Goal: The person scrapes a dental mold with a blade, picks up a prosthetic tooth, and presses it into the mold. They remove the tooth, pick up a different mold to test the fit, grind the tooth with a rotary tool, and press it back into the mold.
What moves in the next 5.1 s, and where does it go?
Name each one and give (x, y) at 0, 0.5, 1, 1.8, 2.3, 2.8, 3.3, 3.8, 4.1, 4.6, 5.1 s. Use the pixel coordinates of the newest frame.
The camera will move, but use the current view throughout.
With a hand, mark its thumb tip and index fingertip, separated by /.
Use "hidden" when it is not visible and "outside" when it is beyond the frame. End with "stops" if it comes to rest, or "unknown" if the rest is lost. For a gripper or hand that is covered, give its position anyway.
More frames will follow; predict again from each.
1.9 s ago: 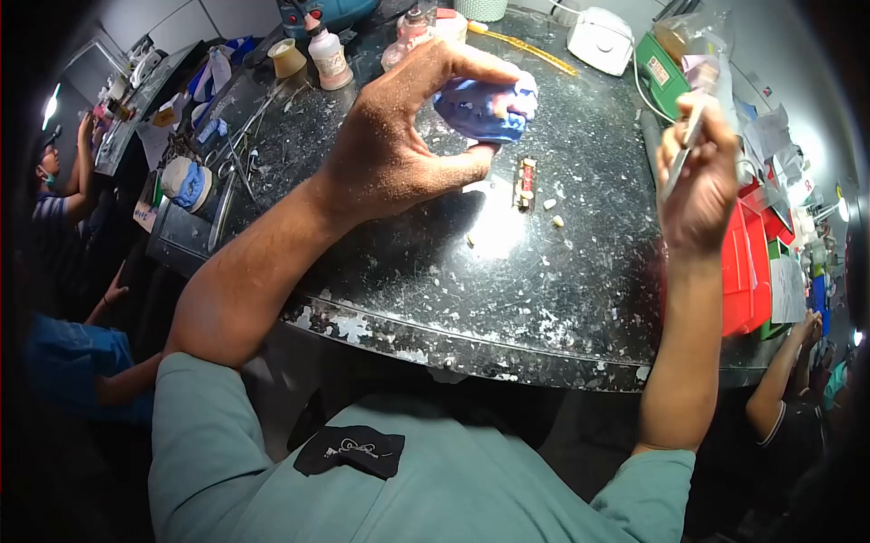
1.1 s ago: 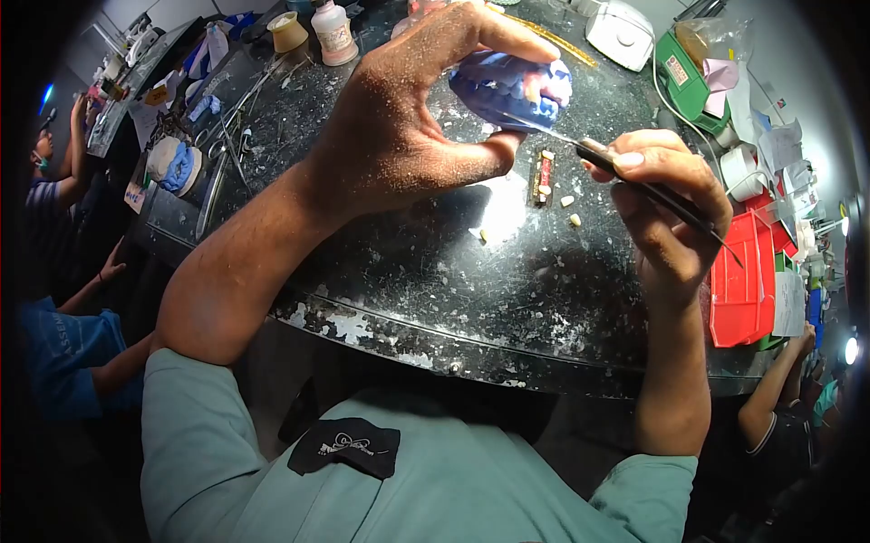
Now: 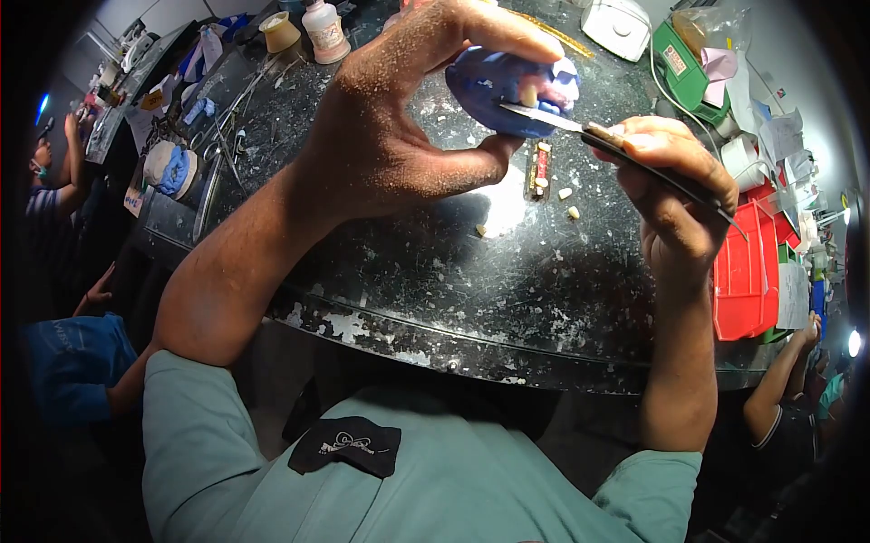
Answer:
blue upper dental cast with pink wax: (518, 73) (511, 73) (513, 71) (516, 77) (509, 65) (514, 71) (512, 77) (513, 76) (514, 81) (524, 140) (525, 150)
blue horseshoe-shaped lower dental cast: (507, 114) (502, 110) (506, 103) (508, 107) (503, 96) (510, 105) (508, 106) (508, 109) (509, 117) (524, 173) (525, 186)
metal wax knife: (627, 153) (676, 144) (620, 185) stops
small ivory prosthetic tooth: (572, 212) (572, 212) (572, 212) (572, 212) (572, 212) (572, 212) (573, 210) (586, 197) (582, 188) (588, 130) (557, 160)
left hand: (503, 147)/(555, 51) (515, 131)/(545, 43) (506, 140)/(525, 58) (500, 144)/(516, 64) (499, 134)/(522, 37) (499, 146)/(525, 36) (500, 137)/(531, 46) (497, 147)/(523, 55) (507, 163)/(530, 66) (525, 196)/(545, 122) (523, 213)/(554, 128)
right hand: (612, 178)/(622, 149) (681, 166)/(656, 112) (613, 164)/(634, 187) (580, 178)/(567, 159) (571, 181)/(577, 167) (569, 170)/(567, 154) (588, 208)/(583, 195) (595, 201)/(599, 194) (593, 192)/(574, 177) (597, 146)/(597, 118) (568, 173)/(570, 153)

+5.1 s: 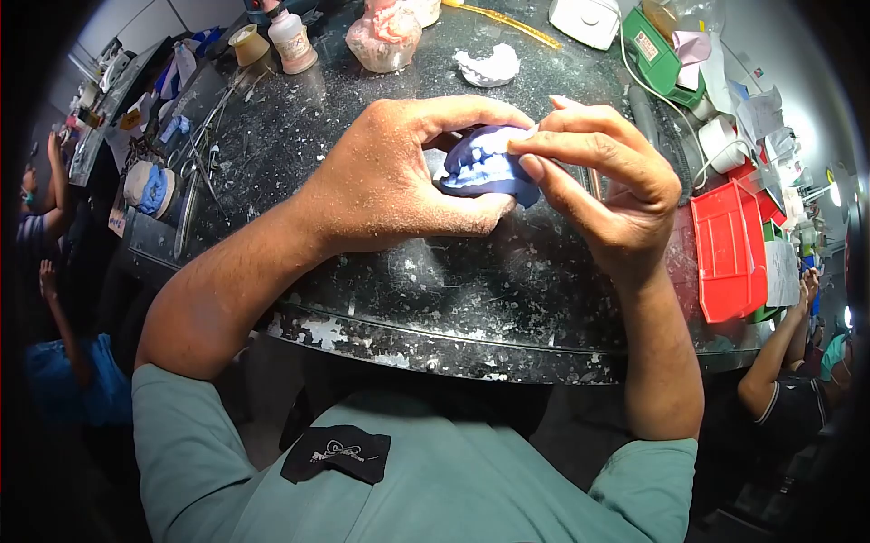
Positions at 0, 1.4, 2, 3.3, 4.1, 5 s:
blue upper dental cast with pink wax: (487, 145) (492, 153) (492, 154) (497, 148) (507, 145) (493, 143)
blue horseshoe-shaped lower dental cast: (489, 181) (489, 187) (491, 192) (497, 190) (505, 191) (483, 187)
small ivory prosthetic tooth: (517, 152) (507, 162) (508, 166) (523, 157) (545, 153) (528, 158)
left hand: (488, 208)/(515, 121) (472, 198)/(531, 119) (474, 209)/(530, 124) (484, 212)/(511, 102) (487, 216)/(515, 96) (456, 207)/(525, 94)
right hand: (531, 165)/(530, 144) (542, 177)/(530, 143) (550, 174)/(537, 150) (547, 166)/(543, 139) (573, 171)/(567, 126) (550, 181)/(547, 134)

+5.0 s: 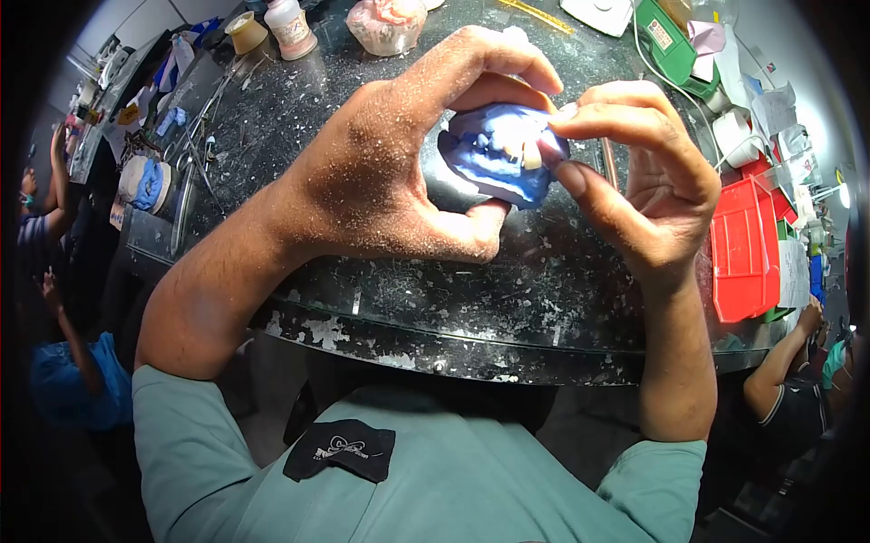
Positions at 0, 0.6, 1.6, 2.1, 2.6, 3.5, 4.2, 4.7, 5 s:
blue horseshoe-shaped lower dental cast: (498, 178) (514, 178) (506, 168) (502, 163) (500, 155) (506, 158) stops
left hand: (466, 199)/(545, 75) (506, 214)/(545, 73) (497, 198)/(541, 68) (498, 194)/(540, 64) (489, 187)/(543, 58) stops
right hand: (570, 173)/(569, 121) (576, 131)/(578, 110) (567, 154)/(563, 116) (562, 160)/(554, 122) stops

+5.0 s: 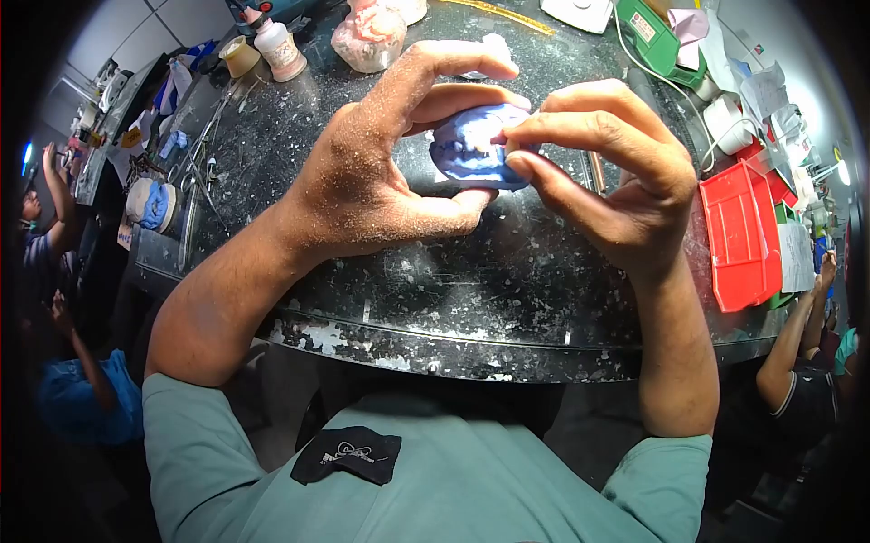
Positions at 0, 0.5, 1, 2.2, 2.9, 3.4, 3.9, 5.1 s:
small ivory prosthetic tooth: (503, 149) (495, 151) (492, 149) (487, 134) (494, 133) (507, 131) (503, 136) (499, 137)
left hand: (467, 197)/(499, 62) (468, 199)/(498, 61) (458, 199)/(503, 44) (480, 199)/(495, 38) (491, 195)/(485, 45) (476, 192)/(488, 43) (475, 198)/(491, 45) (489, 202)/(495, 51)
right hand: (529, 158)/(526, 125) (523, 162)/(512, 132) (519, 165)/(510, 130) (565, 130)/(558, 96) (543, 131)/(542, 101) (527, 149)/(530, 108) (526, 154)/(516, 112) (522, 148)/(512, 118)

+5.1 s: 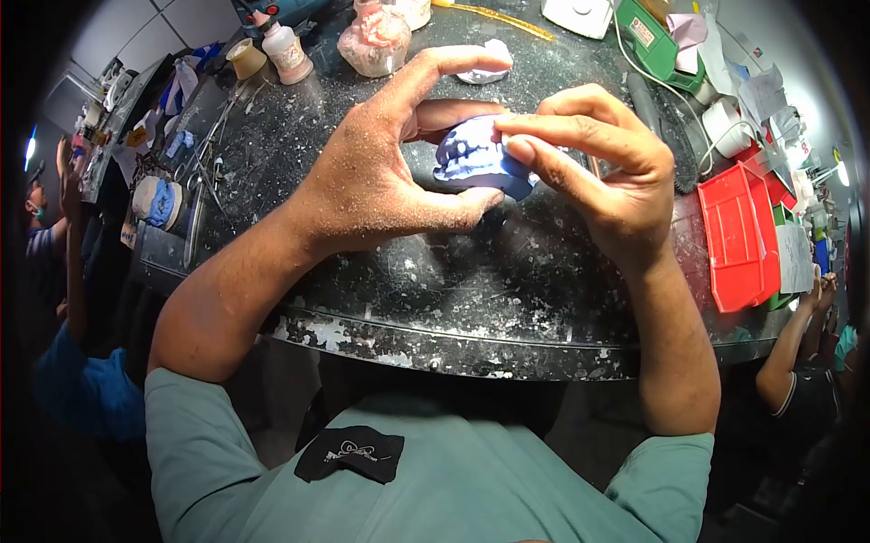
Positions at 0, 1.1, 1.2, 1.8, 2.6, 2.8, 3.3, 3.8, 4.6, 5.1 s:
blue upper dental cast with pink wax: (478, 137) (468, 108) (462, 105) (454, 94) (457, 92) (460, 97) (447, 139) (443, 150) (434, 152) (417, 152)
blue horseshoe-shaped lower dental cast: (484, 172) (468, 143) (461, 140) (452, 129) (455, 128) (458, 133) (455, 164) (488, 220) stops
small ivory prosthetic tooth: (500, 140) (567, 138) (565, 160) hidden hidden hidden hidden hidden hidden hidden
small ivory prosthetic tooth: hidden (533, 180) (533, 180) (532, 179) (531, 178) (534, 180) (524, 144) (537, 111) (534, 116) (480, 174)
left hand: (490, 202)/(496, 58) (513, 160)/(479, 38) (496, 181)/(474, 34) (464, 163)/(463, 38) (464, 164)/(465, 47) (483, 180)/(479, 50) (458, 187)/(482, 111) (424, 217)/(476, 110) (423, 196)/(453, 126) (432, 155)/(452, 143)
right hand: (523, 150)/(513, 121) (572, 127)/(576, 128) (571, 149)/(572, 149) (510, 181)/(502, 163) (547, 180)/(539, 163) (547, 179)/(546, 165) (535, 140)/(532, 128) (559, 111)/(537, 101) (562, 114)/(532, 102) (497, 180)/(497, 166)

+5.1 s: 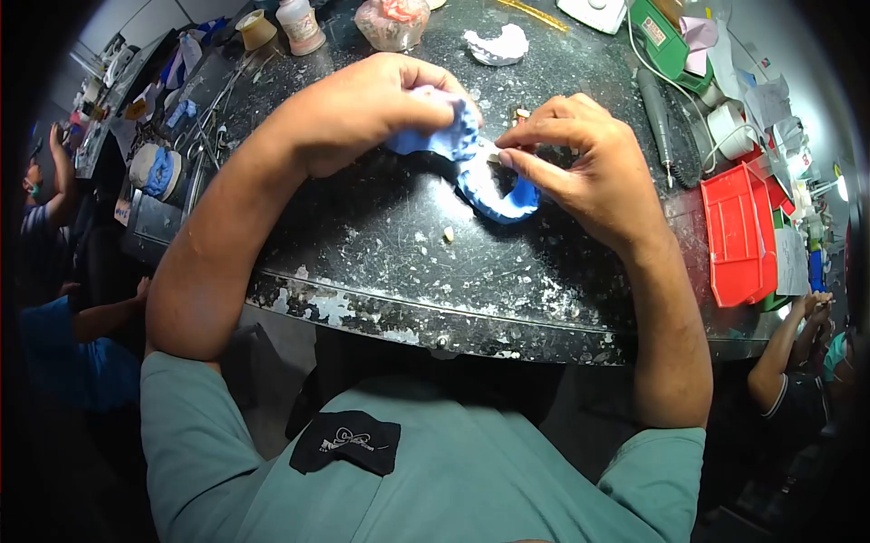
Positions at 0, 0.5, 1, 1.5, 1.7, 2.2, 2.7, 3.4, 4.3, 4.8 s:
blue upper dental cast with pink wax: (435, 125) (432, 85) (484, 75) (504, 101) (499, 103) (455, 61) (373, 27) (386, 20) stops
metal wax knife: (608, 160) (608, 160) (608, 160) (608, 160) (608, 160) (608, 160) (602, 150) outside outside outside
small ivory prosthetic tooth: (498, 151) (511, 118) (562, 65) (557, 94) (550, 102) (534, 132) (546, 139) (562, 149) stops
left hand: (451, 128)/(469, 119) (422, 55)/(479, 76) (481, 96)/(497, 40) (531, 154)/(523, 78) (526, 158)/(521, 85) (471, 64)/(463, 44) (419, 28)/outside (419, 28)/(362, 4) (426, 22)/(370, 0) (427, 21)/(370, 1)
right hand: (514, 158)/(514, 144) (525, 122)/(528, 112) (608, 76)/(587, 55) (588, 101)/(585, 68) (577, 113)/(570, 79) (549, 135)/(543, 123) (596, 123)/(621, 145) outside outside outside

